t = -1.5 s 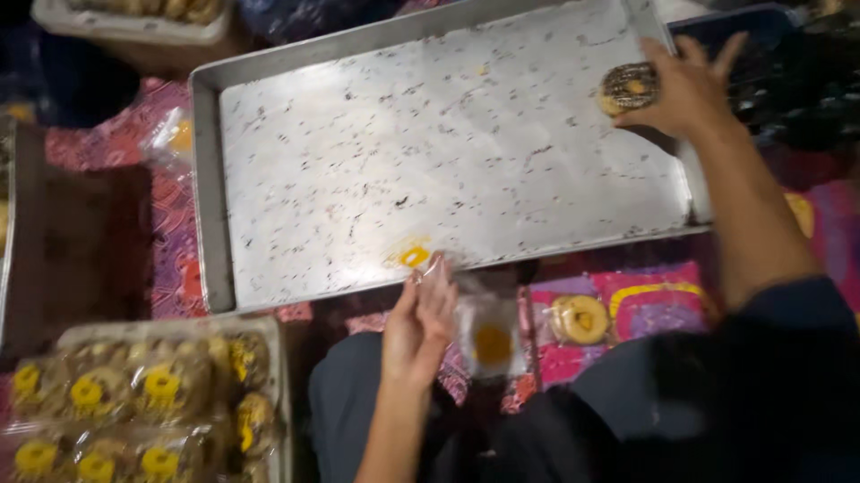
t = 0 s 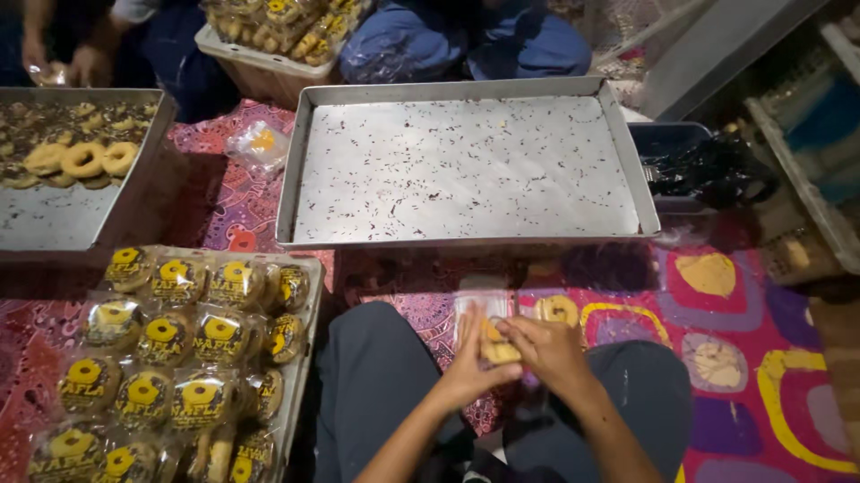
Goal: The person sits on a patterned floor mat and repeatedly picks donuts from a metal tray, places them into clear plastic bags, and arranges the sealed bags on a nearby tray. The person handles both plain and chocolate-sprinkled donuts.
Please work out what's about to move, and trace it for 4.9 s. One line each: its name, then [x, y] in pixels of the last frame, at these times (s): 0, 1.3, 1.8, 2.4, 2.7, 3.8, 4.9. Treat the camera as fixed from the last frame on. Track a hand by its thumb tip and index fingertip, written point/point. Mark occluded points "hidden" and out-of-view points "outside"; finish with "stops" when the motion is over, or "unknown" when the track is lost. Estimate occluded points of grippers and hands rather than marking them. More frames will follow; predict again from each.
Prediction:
chocolate-sprinkled donut: [500, 343] [448, 340] [425, 385] [579, 315] [604, 324] [219, 479] [236, 463]
clear plastic bag with yellow logo: [494, 339] [448, 340] [425, 386] [579, 315] [604, 324] [218, 478] [236, 462]
donut in a sealed clear bag: [555, 313] [555, 313] [555, 313] [555, 313] [555, 313] [555, 313] [575, 368]
left hand: [480, 323]/[490, 314] [423, 355]/[430, 350] [405, 400]/[390, 384] [566, 320]/[567, 319] [618, 358]/[603, 332] outside [438, 448]/[421, 428]
right hand: [507, 330]/[503, 320] [469, 340]/[462, 338] [452, 387]/[464, 385] [597, 329]/[579, 309] [587, 349]/[592, 310] [575, 309]/[583, 297] [563, 361]/[567, 355]

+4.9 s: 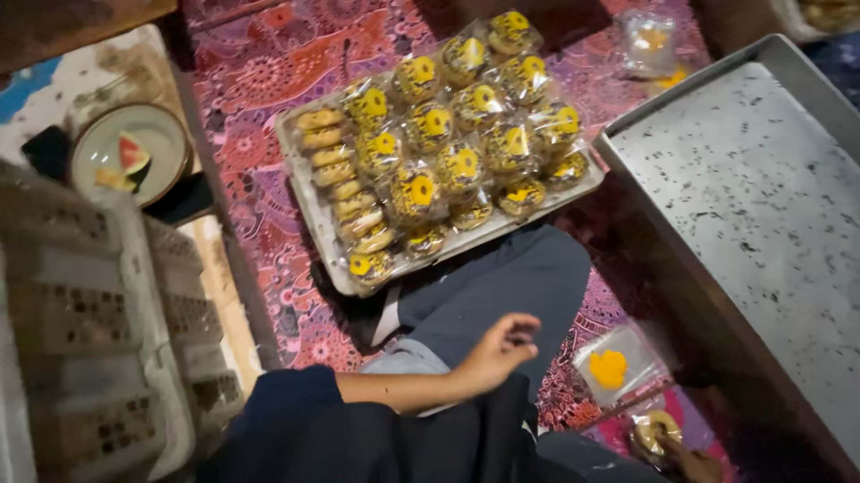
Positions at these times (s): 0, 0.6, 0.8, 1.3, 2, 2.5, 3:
donut in a sealed clear bag: [656, 433] [641, 388] [574, 345] [328, 141] [340, 131] stops
left hand: [534, 352]/[536, 326] [566, 372]/[574, 388] [561, 344]/[562, 329] [328, 139]/[316, 132] [330, 117]/[291, 119] [289, 139]/[246, 136] [458, 190]/[415, 148]
right hand: [664, 421]/[664, 420] [628, 410]/[678, 386] [557, 393]/[562, 361] [652, 431]/[685, 416] [643, 421]/[663, 411] [651, 421]/[668, 415] [661, 408]/[673, 406]

